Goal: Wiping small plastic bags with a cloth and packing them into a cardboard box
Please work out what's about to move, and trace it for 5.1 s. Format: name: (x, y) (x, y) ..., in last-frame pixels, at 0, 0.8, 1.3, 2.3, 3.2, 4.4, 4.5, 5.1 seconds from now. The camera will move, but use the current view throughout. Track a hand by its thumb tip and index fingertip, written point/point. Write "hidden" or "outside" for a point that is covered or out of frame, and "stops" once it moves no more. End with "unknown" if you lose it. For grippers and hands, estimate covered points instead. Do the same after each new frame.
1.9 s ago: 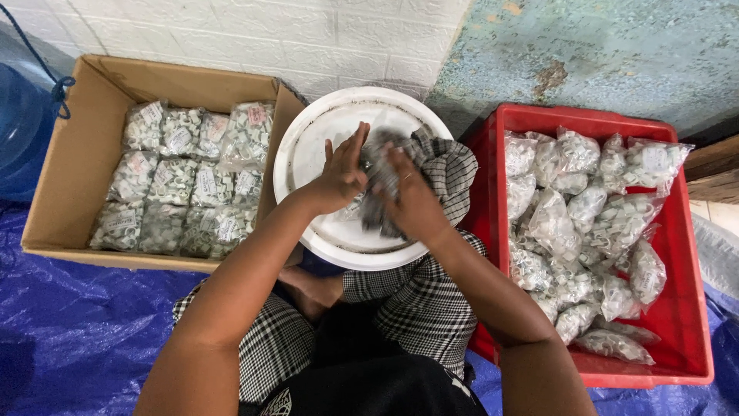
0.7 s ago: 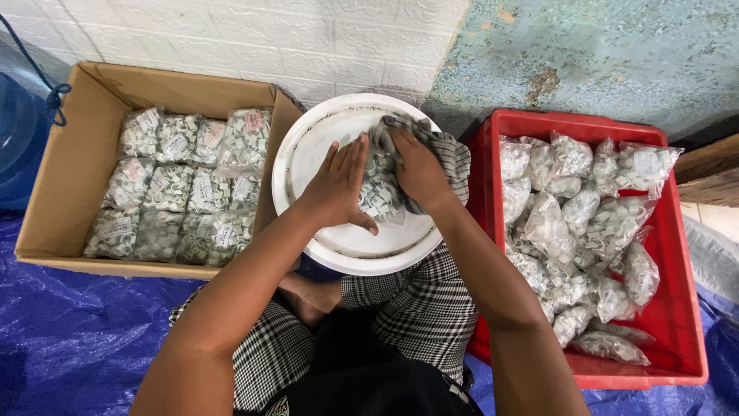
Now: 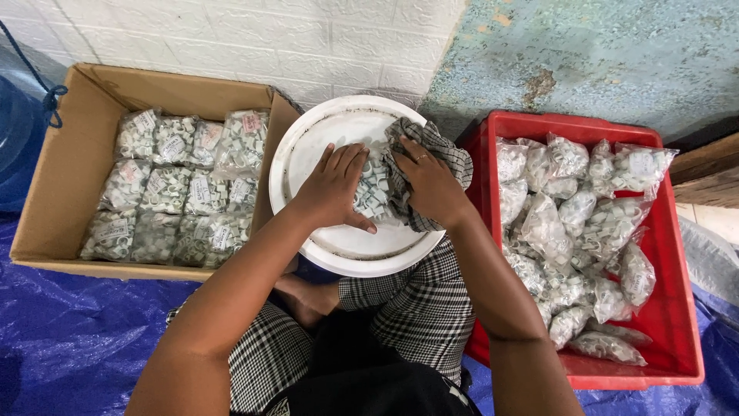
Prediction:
grey checkered cloth: (430, 164) (438, 166) (438, 166) (438, 166) (438, 166) (431, 186) (423, 194) (427, 189)
small clear bag of white pieces: (372, 187) (370, 189) (364, 194) (371, 171) (364, 195) (371, 180) (370, 179) (370, 187)
left hand: (379, 233)/(366, 153) (370, 232)/(366, 152) (354, 228)/(354, 155) (364, 157)/(359, 145) (374, 237)/(356, 176) (374, 208)/(362, 159) (361, 210)/(363, 156) (371, 219)/(365, 156)
right hand: (416, 191)/(393, 151) (365, 217)/(370, 133) (363, 225)/(356, 142) (370, 174)/(360, 116) (368, 227)/(364, 165) (391, 201)/(385, 175) (379, 214)/(368, 180) (379, 207)/(374, 168)

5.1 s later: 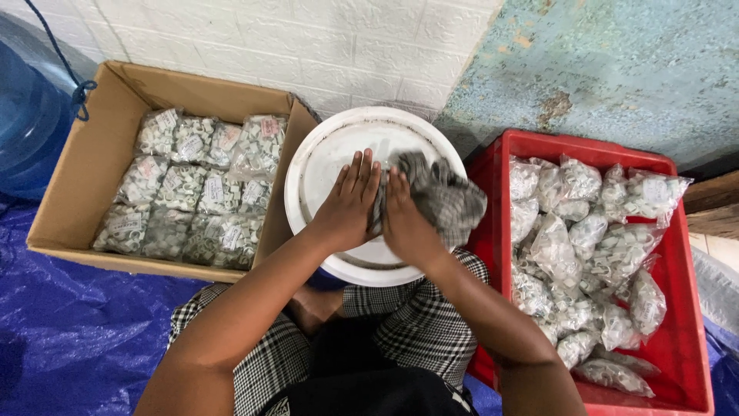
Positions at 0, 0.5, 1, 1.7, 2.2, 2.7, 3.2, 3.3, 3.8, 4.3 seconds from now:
grey checkered cloth: (436, 196) (435, 188) (434, 185) (424, 203) (422, 177) (420, 168) (413, 164) stops
small clear bag of white pieces: (380, 192) (380, 199) (378, 212) (380, 182) (378, 195) (377, 207) (375, 209) (375, 211) (377, 224) (381, 224)
left hand: (380, 224)/(377, 163) (388, 232)/(376, 161) (391, 241)/(375, 161) (386, 223)/(379, 163) (387, 248)/(368, 156) (386, 238)/(369, 169) (387, 230)/(370, 165) stops
right hand: (388, 212)/(385, 174) (387, 195)/(381, 159) (386, 187)/(381, 154) (373, 238)/(378, 188) (377, 206)/(367, 165) (351, 171)/(353, 144) (356, 154)/(358, 147) (352, 161)/(351, 138) (358, 182)/(355, 175) (362, 178)/(362, 179)

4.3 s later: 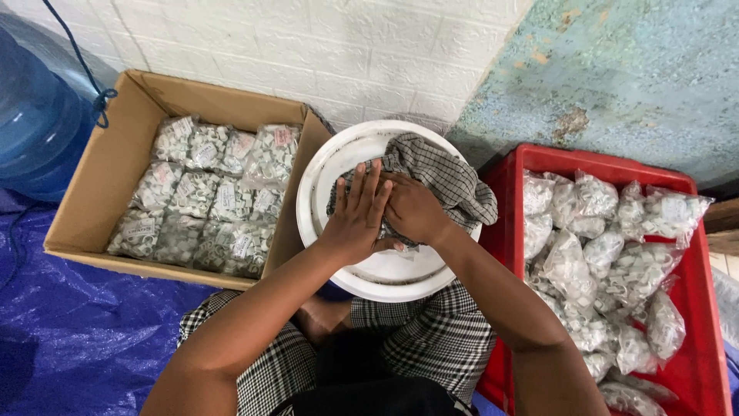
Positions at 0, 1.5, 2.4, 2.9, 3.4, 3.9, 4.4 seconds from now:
grey checkered cloth: (432, 183) (441, 191) (444, 197) (436, 178) (435, 178) stops
right hand: (381, 195)/(380, 196) (389, 201)/(392, 169) (396, 220)/(386, 184) (381, 181)/(376, 170) (388, 183)/(384, 163) (388, 198)/(381, 179) (381, 194)/(380, 178)

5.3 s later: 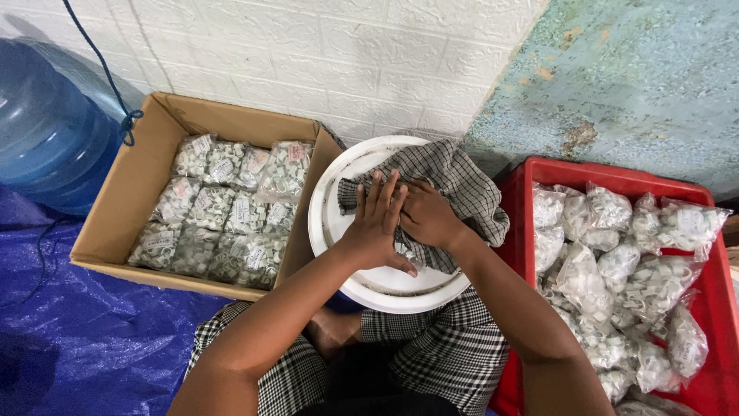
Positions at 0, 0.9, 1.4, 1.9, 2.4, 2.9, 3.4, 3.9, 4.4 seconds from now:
grey checkered cloth: (441, 196) (453, 203) (457, 205) (451, 199) (451, 197) (456, 201) (460, 202) (456, 206) (453, 201)
left hand: (418, 274)/(403, 185) (404, 216)/(404, 174) (406, 216)/(388, 167) (426, 256)/(400, 186) (427, 258)/(405, 186) (430, 258)/(405, 184) (430, 259)/(405, 182) (429, 259)/(405, 183) (431, 260)/(399, 183)
right hand: (396, 209)/(393, 202) (391, 230)/(401, 189) (386, 206)/(391, 173) (397, 191)/(392, 169) (400, 180)/(397, 169) (419, 184)/(419, 159) (418, 193)/(419, 171) (408, 191)/(411, 177) (401, 196)/(400, 178)

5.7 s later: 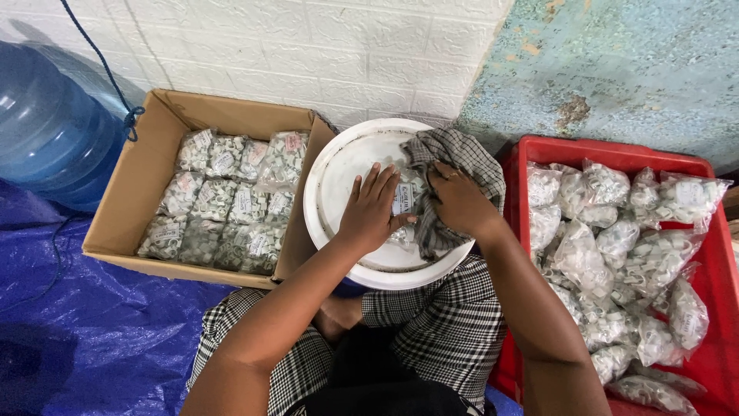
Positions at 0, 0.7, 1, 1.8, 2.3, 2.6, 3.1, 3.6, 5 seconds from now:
small clear bag of white pieces: (401, 206) (390, 204) (388, 204) (402, 176) (391, 187) (396, 195) (397, 201) (392, 207) (389, 216)
left hand: (416, 217)/(399, 174) (391, 239)/(386, 168) (386, 237)/(378, 172) (391, 193)/(390, 157) (387, 212)/(384, 196) (398, 236)/(389, 191) (404, 230)/(397, 179) (400, 230)/(382, 170) (407, 241)/(387, 170)
right hand: (443, 193)/(430, 171) (380, 243)/(386, 161) (384, 241)/(383, 158) (394, 195)/(400, 131) (402, 213)/(396, 192) (397, 243)/(388, 210) (447, 204)/(438, 194) (397, 195)/(395, 164) (397, 206)/(393, 179)

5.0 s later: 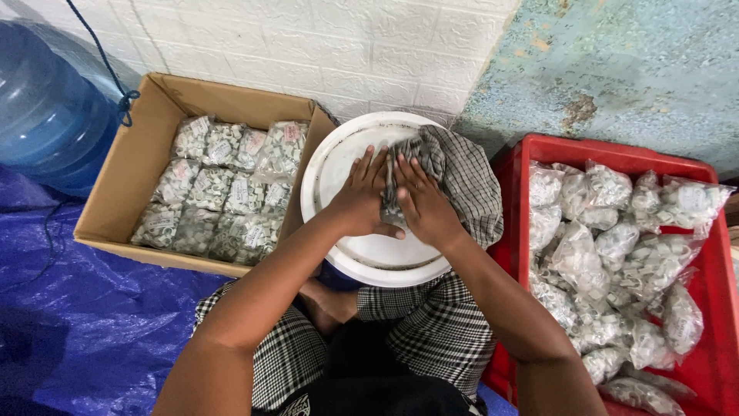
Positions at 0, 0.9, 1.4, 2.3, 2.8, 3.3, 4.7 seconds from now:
grey checkered cloth: (448, 181) (440, 188) (449, 186) (439, 169) (440, 175) (439, 171) (442, 179)
left hand: (407, 228)/(389, 155) (379, 159)/(389, 164) (379, 164)/(389, 153) (399, 225)/(386, 151) stops
right hand: (398, 192)/(394, 165) (378, 229)/(360, 217) (397, 196)/(397, 183) (377, 161)/(370, 150) (393, 168)/(393, 144) (393, 165)/(398, 140) (384, 175)/(379, 161)

